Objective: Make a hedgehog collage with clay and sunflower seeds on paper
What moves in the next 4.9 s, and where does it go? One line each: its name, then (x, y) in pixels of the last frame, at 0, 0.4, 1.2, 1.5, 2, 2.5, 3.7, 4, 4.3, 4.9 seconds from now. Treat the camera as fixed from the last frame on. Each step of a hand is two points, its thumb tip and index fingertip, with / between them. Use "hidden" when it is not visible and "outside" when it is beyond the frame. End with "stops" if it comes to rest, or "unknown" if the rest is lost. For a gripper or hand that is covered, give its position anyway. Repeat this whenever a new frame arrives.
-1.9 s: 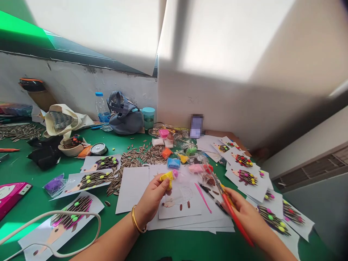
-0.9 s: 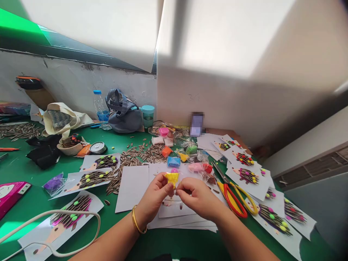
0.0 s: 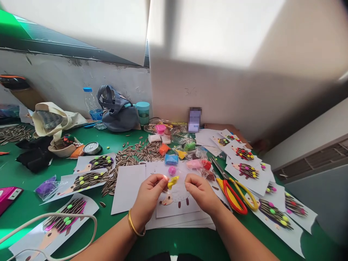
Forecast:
left hand: (169, 179)/(169, 182) (166, 176)/(166, 179) (166, 176)/(167, 179) (168, 179)/(170, 180) (169, 180)/(173, 183) (165, 177)/(169, 182) (162, 174)/(168, 173) (171, 184)/(170, 172) (170, 185)/(169, 180) (165, 177)/(170, 175)
right hand: (184, 184)/(190, 191) (184, 182)/(187, 187) (185, 177)/(185, 178) (183, 180)/(184, 183) (182, 178)/(184, 183) (185, 178)/(185, 181) (180, 185)/(181, 186) (177, 185)/(177, 186) (180, 183)/(180, 186) (180, 182)/(182, 183)

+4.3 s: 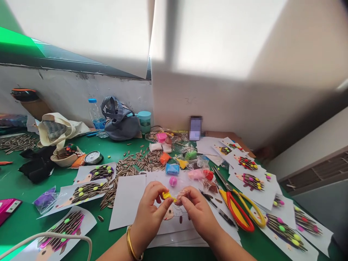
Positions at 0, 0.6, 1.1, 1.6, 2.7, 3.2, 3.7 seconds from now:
yellow clay piece: (167, 196) (169, 193) (167, 192) (165, 198) (166, 190) (166, 190) (158, 193)
clear plastic clay wrapper: (176, 201) (177, 200) (177, 201) (173, 206) (179, 199) (208, 177) (226, 163)
left hand: (172, 199)/(170, 193) (166, 190)/(171, 188) (169, 197)/(173, 187) (169, 193)/(167, 200) (169, 193)/(168, 186) (170, 193)/(169, 184) (164, 187)/(167, 191)
right hand: (181, 197)/(182, 200) (181, 195)/(184, 196) (180, 195)/(183, 195) (175, 205)/(179, 202) (182, 196)/(184, 195) (216, 176)/(212, 167) (235, 173)/(232, 162)

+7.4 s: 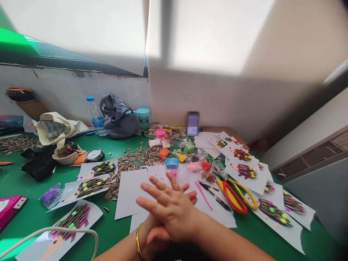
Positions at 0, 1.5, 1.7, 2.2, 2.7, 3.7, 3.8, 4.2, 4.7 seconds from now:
yellow clay piece: hidden (176, 191) (177, 192) (177, 190) (186, 175) (193, 164) (191, 169) (186, 179) (191, 177)
left hand: (163, 181)/(176, 171) (179, 190)/(178, 196) (181, 192)/(175, 198) (180, 191)/(178, 194) (170, 186)/(172, 182) (173, 192)/(176, 185) (173, 193)/(177, 187) (164, 184)/(166, 182) (154, 183)/(162, 176)
right hand: (147, 249)/(140, 202) (176, 199)/(174, 182) (178, 201)/(174, 185) (179, 199)/(175, 188) (185, 177)/(185, 174) (194, 166)/(192, 163) (193, 171)/(190, 168) (187, 178)/(185, 177) (191, 177)/(189, 175)

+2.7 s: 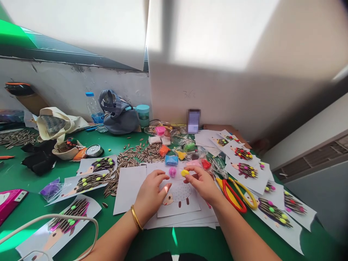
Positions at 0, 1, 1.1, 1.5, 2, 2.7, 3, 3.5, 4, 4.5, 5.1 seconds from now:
yellow clay piece: (185, 173) (192, 162) (191, 166) (185, 176) (190, 175) (182, 182) (176, 187) (176, 187) (175, 189) stops
left hand: (169, 183)/(170, 179) (172, 189)/(175, 183) (172, 190)/(176, 185) (162, 181)/(165, 179) (153, 180)/(162, 173) (170, 183)/(170, 174) (178, 192)/(178, 186) (178, 191)/(179, 188) (176, 190)/(178, 189) (178, 196)/(181, 185) (178, 194)/(180, 184)
right hand: (184, 174)/(184, 171) (193, 163)/(192, 161) (192, 168)/(189, 165) (186, 176)/(184, 175) (190, 175)/(188, 173) (183, 184)/(181, 179) (179, 189)/(178, 190) (176, 192)/(174, 192) (173, 200)/(174, 193) (178, 195)/(178, 196) (177, 194)/(174, 195)

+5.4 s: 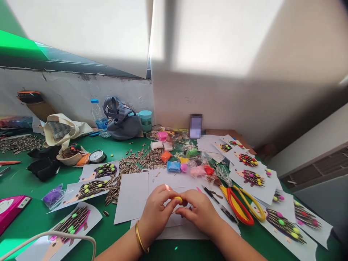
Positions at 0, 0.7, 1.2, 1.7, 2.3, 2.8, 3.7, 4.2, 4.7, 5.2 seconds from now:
left hand: (180, 199)/(183, 200) (181, 200)/(184, 200) (181, 201)/(184, 197) (181, 203)/(183, 195) (181, 202)/(183, 193) (182, 203)/(183, 194) (181, 200)/(185, 197) (181, 202)/(186, 198) (182, 205)/(186, 196) (182, 205)/(184, 191)
right hand: (176, 208)/(176, 204) (176, 210)/(176, 204) (180, 205)/(179, 206) (180, 204)/(181, 209) (180, 204)/(181, 210) (179, 205)/(181, 209) (178, 208)/(177, 205) (180, 206)/(180, 210) (181, 204)/(182, 210) (183, 205)/(180, 209)

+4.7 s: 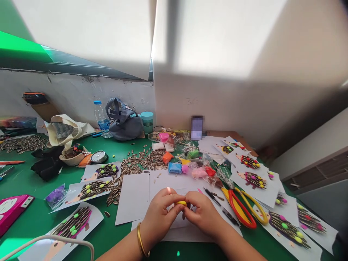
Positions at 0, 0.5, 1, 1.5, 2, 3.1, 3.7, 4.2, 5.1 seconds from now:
yellow clay piece: (182, 203) (182, 205) (180, 201) (182, 203) (189, 189) (181, 203) (180, 198) (182, 201) (181, 197)
left hand: (184, 206)/(187, 197) (183, 207)/(185, 192) (181, 201)/(184, 200) (182, 202)/(183, 204) (178, 201)/(175, 182) (178, 231)/(182, 187) (182, 201)/(180, 202) (183, 200)/(182, 200) (179, 195)/(181, 190)
right hand: (182, 206)/(183, 212) (184, 207)/(181, 210) (179, 210)/(174, 202) (180, 210)/(178, 208) (189, 192)/(189, 189) (183, 202)/(179, 201) (185, 202)/(182, 189) (180, 205)/(183, 211) (179, 202)/(179, 206)

